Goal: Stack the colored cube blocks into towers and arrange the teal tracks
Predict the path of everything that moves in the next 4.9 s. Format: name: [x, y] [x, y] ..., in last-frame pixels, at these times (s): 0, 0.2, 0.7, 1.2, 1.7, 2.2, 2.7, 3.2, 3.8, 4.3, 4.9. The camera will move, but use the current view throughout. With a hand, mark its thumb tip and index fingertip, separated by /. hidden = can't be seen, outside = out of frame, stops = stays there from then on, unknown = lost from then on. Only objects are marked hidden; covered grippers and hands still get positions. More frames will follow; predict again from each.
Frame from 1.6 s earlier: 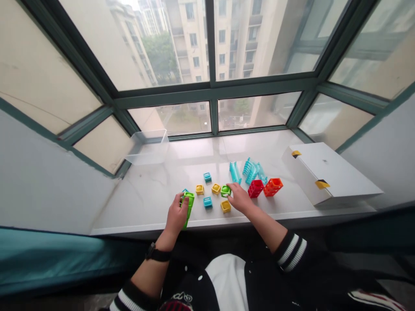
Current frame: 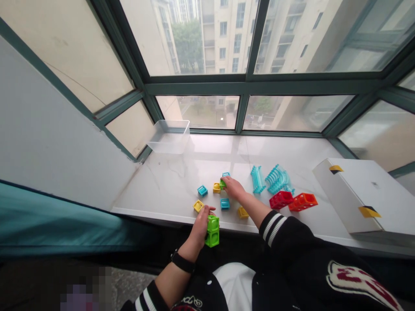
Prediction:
green cube block: [213, 225] [214, 226] [215, 221] [229, 214] stops
green cube block: [212, 238] [213, 239] [216, 234] [228, 225] [226, 227] [213, 201] stops
red cube block: [285, 198] [285, 198] [285, 198] [285, 198] [285, 198] [285, 198] [285, 198] [281, 199] [245, 208] [232, 202] [232, 200]
red cube block: [279, 201] [279, 201] [279, 201] [279, 201] [279, 201] [279, 201] [278, 203] [276, 204] [224, 208] [203, 200] [218, 192]
red cube block: [274, 204] [274, 204] [274, 204] [274, 204] [274, 204] [274, 204] [272, 205] [271, 207] [220, 214] [202, 218] hidden
left hand: [208, 204]/[214, 209] [209, 205]/[215, 211] [208, 202]/[216, 208] [223, 199]/[226, 201] [228, 222]/[225, 214] [213, 204]/[214, 194] [213, 207]/[213, 195] [207, 215]/[207, 205] [225, 211]/[222, 203] [205, 202]/[201, 193] [221, 197]/[219, 186]
right hand: [225, 188]/[220, 180] [224, 189]/[220, 181] [228, 192]/[223, 182] [228, 212]/[229, 208] [231, 219]/[232, 211] [232, 222]/[226, 210] [257, 202]/[256, 192] [282, 201]/[276, 190] [247, 213]/[243, 200] [236, 205]/[230, 197] [242, 211]/[237, 202]

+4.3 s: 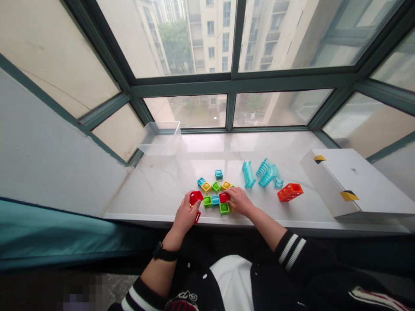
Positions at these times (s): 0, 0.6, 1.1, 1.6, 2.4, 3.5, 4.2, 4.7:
red cube block: [196, 198] [210, 190] [201, 191] [201, 193] hidden [211, 179] stops
red cube block: [196, 216] hidden hidden hidden [201, 196] [201, 196] hidden hidden
orange cube block: [296, 189] [296, 189] [296, 189] [296, 189] [289, 189] [249, 208] [253, 209] [253, 209]
orange two-cube stack: [286, 194] [286, 194] [286, 194] [286, 194] [282, 193] [237, 209] [206, 196] [212, 188]
left hand: [198, 200]/[193, 192] [213, 194]/[212, 183] [203, 192]/[201, 188] [200, 193]/[199, 195] [215, 171]/[214, 168] [240, 218]/[238, 204] [208, 198]/[205, 191] [215, 190]/[213, 185]
right hand: [229, 201]/[223, 193] [234, 205]/[229, 198] [226, 210]/[222, 203] [227, 210]/[222, 203] [286, 189]/[284, 181] [246, 216]/[245, 203] [249, 212]/[251, 205] [250, 214]/[252, 207]

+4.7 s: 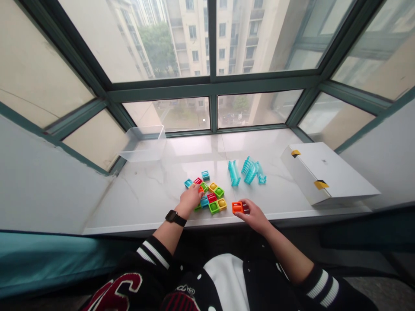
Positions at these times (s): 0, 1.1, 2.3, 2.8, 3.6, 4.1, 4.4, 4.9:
green cube block: [219, 192] hidden [219, 191] [204, 193] [197, 191] [180, 192] [175, 193] [175, 193]
green cube block: [204, 187] [204, 187] hidden [188, 190] [182, 190] [166, 190] [161, 191] [161, 191]
green cube block: [213, 207] [213, 207] [212, 207] [199, 208] hidden hidden hidden [174, 207]
green cube block: hidden hidden [197, 205] [182, 214] [179, 213] [159, 214] [154, 215] [154, 215]
red cube block: [211, 197] [211, 197] [211, 198] [196, 200] hidden hidden [168, 200] [168, 200]
red cube block: [198, 181] [198, 181] [198, 181] [181, 186] [175, 186] [159, 186] [154, 187] [154, 187]
red cube block: hidden hidden hidden hidden [170, 206] [153, 205] [148, 206] [148, 206]
orange cube block: [239, 207] [211, 178] [206, 179] [188, 181] [182, 181] [167, 182] [163, 183] [163, 183]
orange two-cube stack: [200, 190] [201, 195] [202, 192] [185, 199] [180, 199] [161, 199] [156, 200] [156, 200]
yellow cube block: hidden hidden hidden hidden [161, 210] [147, 214] [141, 214] [141, 214]
yellow cube block: [193, 188] [193, 188] hidden hidden [172, 194] [154, 193] [149, 194] [149, 194]
yellow cube block: [213, 187] [213, 187] [213, 187] [197, 189] [191, 187] [175, 188] [170, 188] [170, 188]
blue cube block: [206, 175] [206, 175] [206, 175] [182, 179] [175, 179] [160, 179] [156, 179] [156, 179]
blue cube block: [189, 184] [189, 184] [189, 184] [172, 189] [165, 193] [149, 191] [144, 191] [144, 191]
blue cube block: [204, 201] [204, 201] [204, 201] [189, 207] [175, 208] [166, 208] [162, 208] [162, 208]
left hand: [202, 192]/[200, 187] [204, 196]/[204, 191] [196, 193]/[196, 186] [179, 193]/[183, 195] [205, 204]/[210, 196] [184, 205]/[190, 197] [187, 205]/[190, 197] [205, 206]/[206, 199]
right hand: [236, 212]/[238, 205] [210, 181]/[212, 177] [215, 203]/[214, 191] [201, 203]/[199, 193] [244, 207]/[240, 201] [242, 208]/[239, 203] [242, 208]/[239, 203] [240, 194]/[236, 185]

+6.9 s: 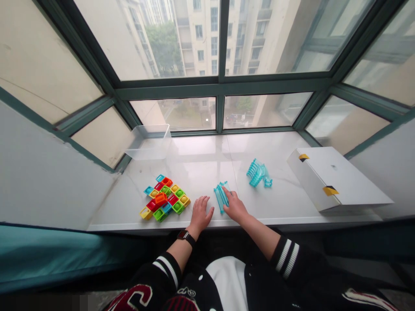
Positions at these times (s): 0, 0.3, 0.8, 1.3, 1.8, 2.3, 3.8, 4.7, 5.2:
teal straight track: [219, 200] [221, 200] [201, 204] stops
teal straight track: [224, 194] [231, 190] [224, 186] [236, 182] [244, 171] [232, 172] [210, 192] [214, 190] [211, 193]
teal curved track bunch: [256, 173] [256, 173] [256, 173] [256, 173] [254, 173] [240, 179] [227, 198] stops
left hand: [212, 208]/[211, 198] [224, 204]/[222, 195] [228, 192]/[225, 187] [237, 177]/[239, 179] [248, 167]/[250, 171] [236, 170]/[240, 173] [212, 186]/[211, 190] [219, 191]/[213, 184] [206, 188]/[209, 185]
right hand: [226, 205]/[223, 187] [232, 202]/[231, 185] [228, 201]/[229, 181] [256, 177]/[261, 164] [252, 166]/[253, 168] [238, 173]/[237, 172] [223, 191]/[226, 186] [225, 193]/[226, 183] [219, 200]/[218, 193]

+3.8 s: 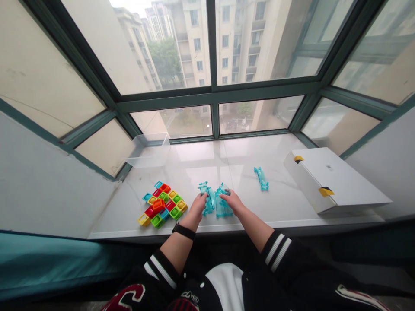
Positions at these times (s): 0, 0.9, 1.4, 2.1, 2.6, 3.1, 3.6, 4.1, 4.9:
teal straight track: [261, 179] [261, 179] [261, 179] [261, 179] [261, 175] [256, 184] stops
teal straight track: hidden hidden hidden hidden [261, 176] [258, 180] [224, 206] [221, 220] [209, 209]
left hand: [208, 191]/[208, 195] [215, 196]/[209, 189] [203, 192]/[205, 190] [204, 193]/[206, 188] [201, 195]/[209, 188] [204, 192]/[205, 185] [203, 187]/[201, 180] [209, 192]/[208, 184] [210, 190]/[207, 186]
right hand: [220, 195]/[223, 190] [221, 197]/[223, 187] [216, 205]/[215, 198] [219, 205]/[217, 197] [262, 182]/[269, 176] [261, 188]/[263, 182] [231, 216]/[227, 206] [232, 227]/[226, 217] [215, 221]/[213, 211]

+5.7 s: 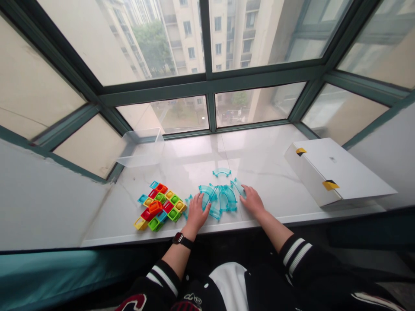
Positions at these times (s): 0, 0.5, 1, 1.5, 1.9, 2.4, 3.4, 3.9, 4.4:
green cube block: [174, 200] [174, 200] [174, 200] [174, 200] [174, 200] [174, 200] [174, 200] [174, 200] [163, 198]
green cube block: [160, 197] [160, 197] [160, 197] [160, 197] [160, 197] [160, 197] [160, 197] [160, 197] [150, 198]
green cube block: [173, 214] [173, 214] [173, 214] [173, 214] [173, 214] [173, 214] [173, 214] [173, 214] [161, 214]
green cube block: [154, 224] [154, 224] [154, 224] [154, 224] [154, 224] [154, 224] [154, 224] [154, 224] [141, 223]
red cube block: [168, 206] [168, 206] [168, 206] [168, 206] [168, 206] [168, 206] [168, 206] [168, 206] [157, 205]
red cube block: [153, 194] [153, 194] [153, 194] [153, 194] [153, 194] [153, 194] [153, 194] [153, 194] [142, 194]
red cube block: [147, 215] [147, 215] [147, 215] [147, 215] [147, 215] [147, 215] [147, 215] [147, 215] [136, 215]
orange cube block: [162, 188] [162, 188] [162, 188] [162, 188] [162, 188] [162, 188] [162, 188] [162, 188] [151, 188]
orange two-cube stack: [155, 207] [155, 207] [155, 207] [155, 207] [155, 207] [155, 207] [155, 207] [155, 207] [143, 207]
yellow cube block: [140, 224] [140, 224] [140, 224] [140, 224] [140, 224] [140, 224] [140, 224] [140, 224] [129, 224]
yellow cube block: [148, 202] [148, 202] [148, 202] [148, 202] [148, 202] [148, 202] [148, 202] [148, 202] [137, 202]
yellow cube block: [169, 194] [169, 194] [169, 194] [169, 194] [169, 194] [169, 194] [169, 194] [169, 194] [158, 193]
yellow cube block: [180, 206] [180, 206] [180, 206] [180, 206] [180, 206] [180, 206] [180, 206] [180, 206] [167, 205]
blue cube block: [154, 185] [154, 185] [154, 185] [154, 185] [154, 185] [154, 185] [154, 185] [154, 185] [144, 185]
blue cube block: [143, 199] [143, 199] [143, 199] [143, 199] [143, 199] [143, 199] [143, 199] [143, 199] [132, 200]
blue cube block: [161, 216] [161, 216] [161, 216] [161, 216] [161, 216] [161, 216] [161, 216] [161, 216] [150, 216]
teal straight track: [207, 199] [209, 198] [208, 197] [208, 197] [208, 197] [208, 197] [208, 197] [199, 199] [194, 198]
teal curved track bunch: [226, 199] [224, 199] [225, 201] [225, 201] [225, 201] [225, 201] [222, 202] [212, 202] [206, 201]
teal curved track: [222, 173] [222, 173] [222, 173] [219, 173] [219, 172] [226, 180] [224, 184] [216, 184] [210, 183]
left hand: [210, 204]/[205, 194] [209, 208]/[202, 195] [212, 208]/[204, 194] [215, 213]/[206, 197] [215, 213]/[206, 198] [214, 212]/[206, 198] [213, 211]/[207, 197] [202, 213]/[197, 199] [195, 210]/[190, 197]
right hand: [242, 195]/[242, 185] [235, 194]/[234, 188] [236, 192]/[237, 184] [223, 171]/[223, 172] [222, 172]/[224, 175] [225, 191]/[225, 183] [226, 197]/[228, 185] [216, 200]/[219, 189] [210, 199]/[212, 187]

